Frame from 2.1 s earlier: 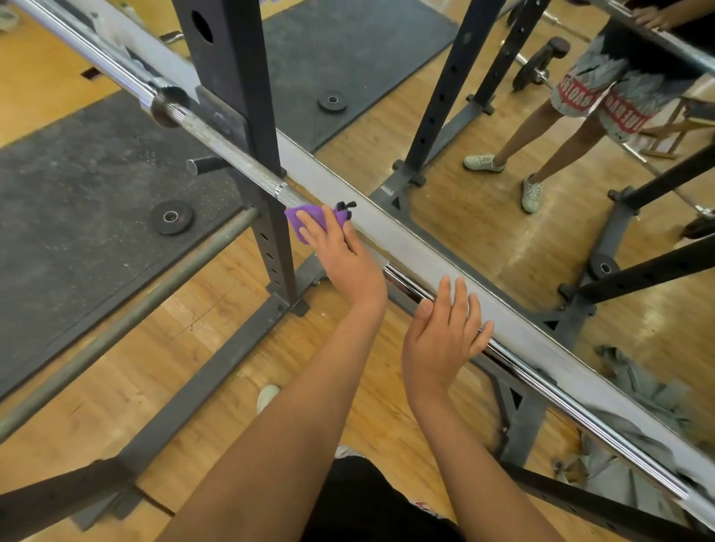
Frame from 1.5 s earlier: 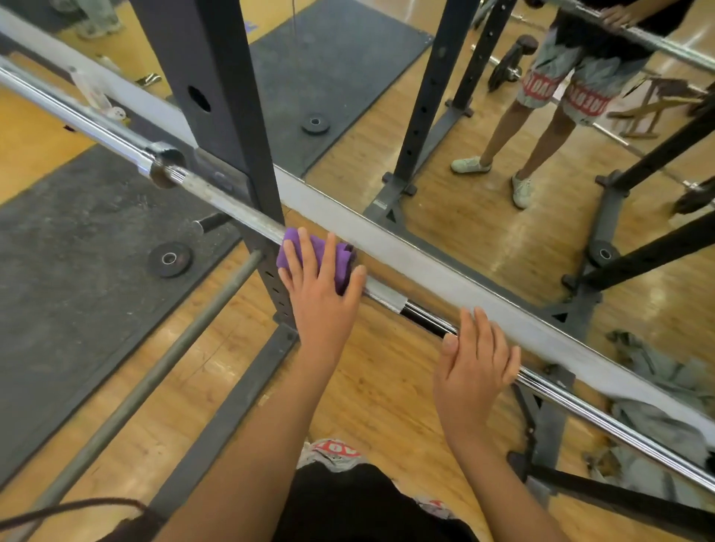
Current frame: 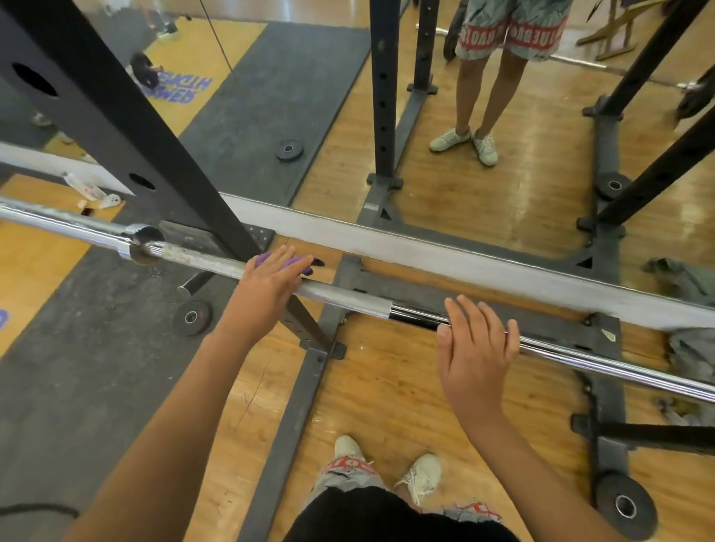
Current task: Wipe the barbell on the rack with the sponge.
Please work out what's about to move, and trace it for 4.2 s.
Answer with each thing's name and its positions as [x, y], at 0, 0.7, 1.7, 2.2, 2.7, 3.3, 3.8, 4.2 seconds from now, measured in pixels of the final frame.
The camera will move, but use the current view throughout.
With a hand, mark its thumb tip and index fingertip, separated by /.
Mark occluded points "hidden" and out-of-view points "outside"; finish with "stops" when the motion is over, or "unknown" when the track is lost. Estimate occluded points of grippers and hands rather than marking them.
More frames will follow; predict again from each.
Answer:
purple sponge: [285, 265] [275, 261] [242, 272] [222, 277] [222, 271] [227, 268] [218, 264] [219, 265]
left hand: [292, 278]/[306, 254] [269, 276]/[294, 244] [257, 300]/[246, 260] [247, 288]/[217, 271] [236, 274]/[211, 272] [244, 282]/[212, 256] [236, 273]/[203, 260] [239, 273]/[207, 256]
right hand: [450, 324]/[455, 302] [451, 322]/[456, 303] [425, 323]/[432, 299] [311, 298]/[293, 270] [312, 303]/[288, 278] [312, 315]/[287, 279] [309, 320]/[280, 277] [311, 322]/[282, 279]

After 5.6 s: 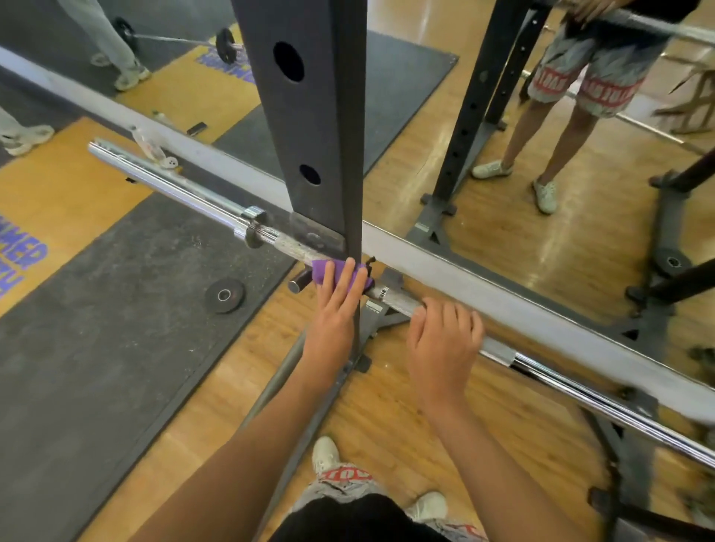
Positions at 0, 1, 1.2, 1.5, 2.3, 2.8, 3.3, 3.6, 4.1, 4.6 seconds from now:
purple sponge: [341, 274] [353, 281] [337, 274] [302, 248] [285, 243] [280, 256] [280, 255] [280, 252] [237, 228] [214, 197]
left hand: [335, 313]/[357, 269] [340, 313]/[376, 280] [320, 307]/[357, 274] [300, 279]/[320, 242] [285, 272]/[302, 241] [293, 268]/[286, 239] [288, 270]/[283, 239] [289, 275]/[284, 239] [231, 252]/[231, 216] [221, 215]/[223, 184]
right hand: [427, 310]/[429, 305] [428, 314]/[439, 301] [427, 315]/[438, 301] [429, 316]/[439, 302] [427, 314]/[439, 301] [427, 314]/[436, 304] [357, 299]/[366, 277] [344, 298]/[358, 262] [296, 284]/[307, 250] [229, 234]/[257, 191]

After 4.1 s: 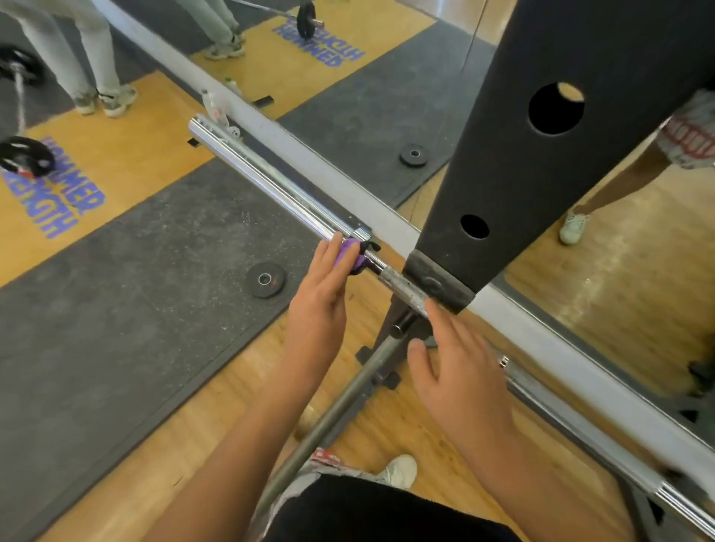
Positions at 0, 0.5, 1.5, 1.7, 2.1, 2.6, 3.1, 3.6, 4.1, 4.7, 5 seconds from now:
purple sponge: [351, 255] [320, 207] [321, 211] [323, 208] [324, 203] [321, 211] [331, 206] [322, 201] [321, 217] [314, 215] [309, 199]
left hand: [337, 279]/[349, 242] [324, 228]/[332, 194] [327, 232]/[339, 204] [329, 228]/[340, 203] [331, 218]/[342, 199] [332, 228]/[340, 203] [338, 230]/[349, 209] [329, 214]/[341, 201] [329, 238]/[334, 212] [327, 239]/[327, 211] [317, 217]/[322, 193]
right hand: [413, 340]/[427, 298] [330, 252]/[367, 209] [333, 267]/[360, 219] [332, 251]/[369, 209] [336, 253]/[368, 219] [335, 256]/[359, 219] [345, 261]/[373, 214] [337, 271]/[362, 215] [329, 251]/[368, 207] [318, 244]/[363, 215] [329, 225]/[370, 207]

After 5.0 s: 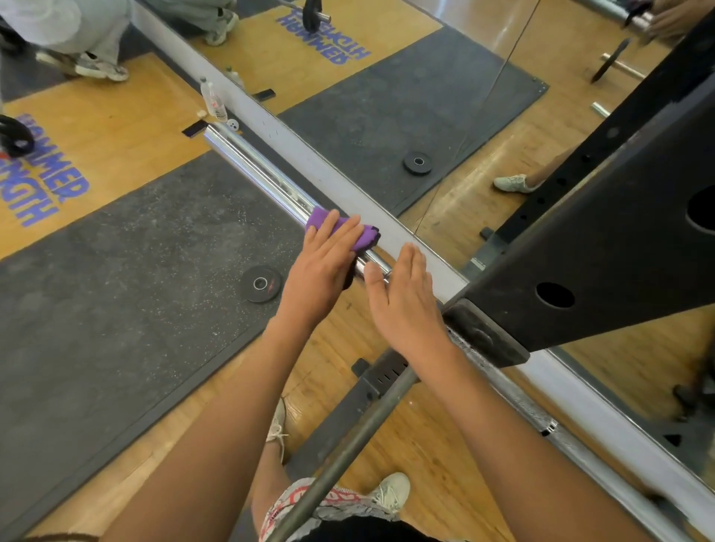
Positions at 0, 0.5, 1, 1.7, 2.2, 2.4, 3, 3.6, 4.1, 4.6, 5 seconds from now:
purple sponge: [342, 230] [321, 218] [327, 220] [321, 216] [322, 214] [328, 221] [302, 200] [295, 195] [317, 217] [318, 215] [282, 186]
left hand: [350, 251]/[355, 224] [328, 240]/[336, 213] [333, 244]/[343, 217] [331, 237]/[337, 209] [333, 234]/[343, 210] [334, 238]/[342, 212] [310, 215]/[316, 194] [305, 210]/[310, 189] [328, 236]/[331, 207] [329, 233]/[333, 205] [295, 198]/[301, 179]
right hand: [369, 265]/[408, 243] [349, 295]/[400, 253] [353, 275]/[408, 236] [354, 290]/[399, 239] [347, 286]/[403, 235] [347, 304]/[394, 251] [354, 275]/[411, 228] [343, 296]/[383, 239] [339, 283]/[389, 229] [341, 278]/[387, 225] [326, 281]/[360, 230]

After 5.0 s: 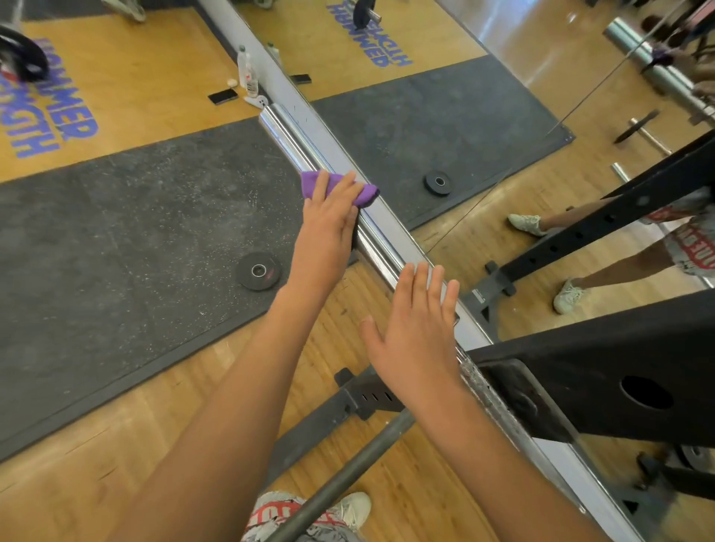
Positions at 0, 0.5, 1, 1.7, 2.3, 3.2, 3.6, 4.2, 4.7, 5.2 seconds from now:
purple sponge: [338, 190] [328, 176] [332, 181] [336, 186] [335, 178] [347, 201] [325, 171] [328, 166] [338, 179] [331, 165]
left hand: [350, 206]/[358, 186] [336, 195]/[343, 170] [335, 202]/[347, 178] [337, 209]/[351, 184] [343, 194]/[357, 178] [358, 219]/[366, 200] [338, 186]/[346, 168] [338, 182]/[349, 169] [346, 197]/[359, 180] [342, 178]/[352, 171]
right hand: [369, 306]/[416, 258] [355, 306]/[405, 253] [360, 296]/[408, 241] [367, 301]/[409, 243] [363, 298]/[406, 245] [371, 285]/[394, 231] [358, 302]/[398, 236] [358, 299]/[397, 236] [356, 301]/[396, 237] [361, 277]/[389, 223]

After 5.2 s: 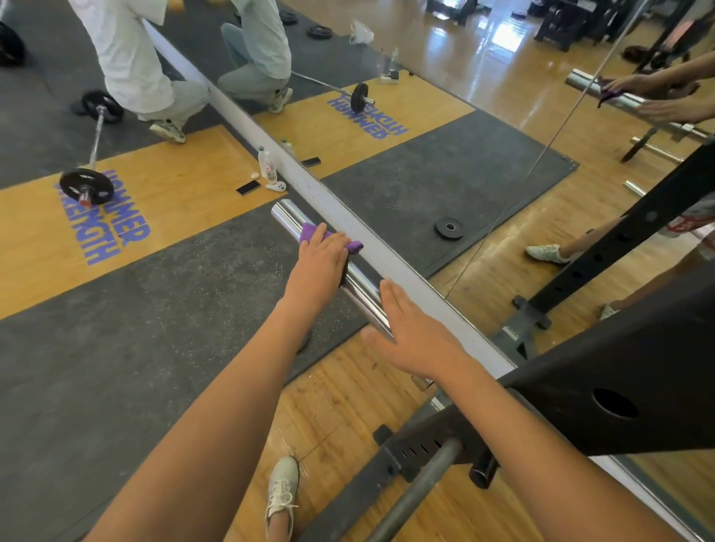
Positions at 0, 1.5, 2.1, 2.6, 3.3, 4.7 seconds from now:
purple sponge: [330, 240] [346, 256] [344, 256] [346, 261] [317, 232] [323, 240]
left hand: [339, 249]/[349, 242] [353, 271]/[367, 254] [349, 271]/[361, 254] [352, 277]/[364, 257] [323, 236]/[335, 227] [329, 248]/[343, 235]
right hand: [362, 330]/[383, 280] [363, 333]/[385, 281] [366, 333]/[390, 285] [372, 330]/[396, 287] [364, 335]/[385, 283] [377, 318]/[369, 281]

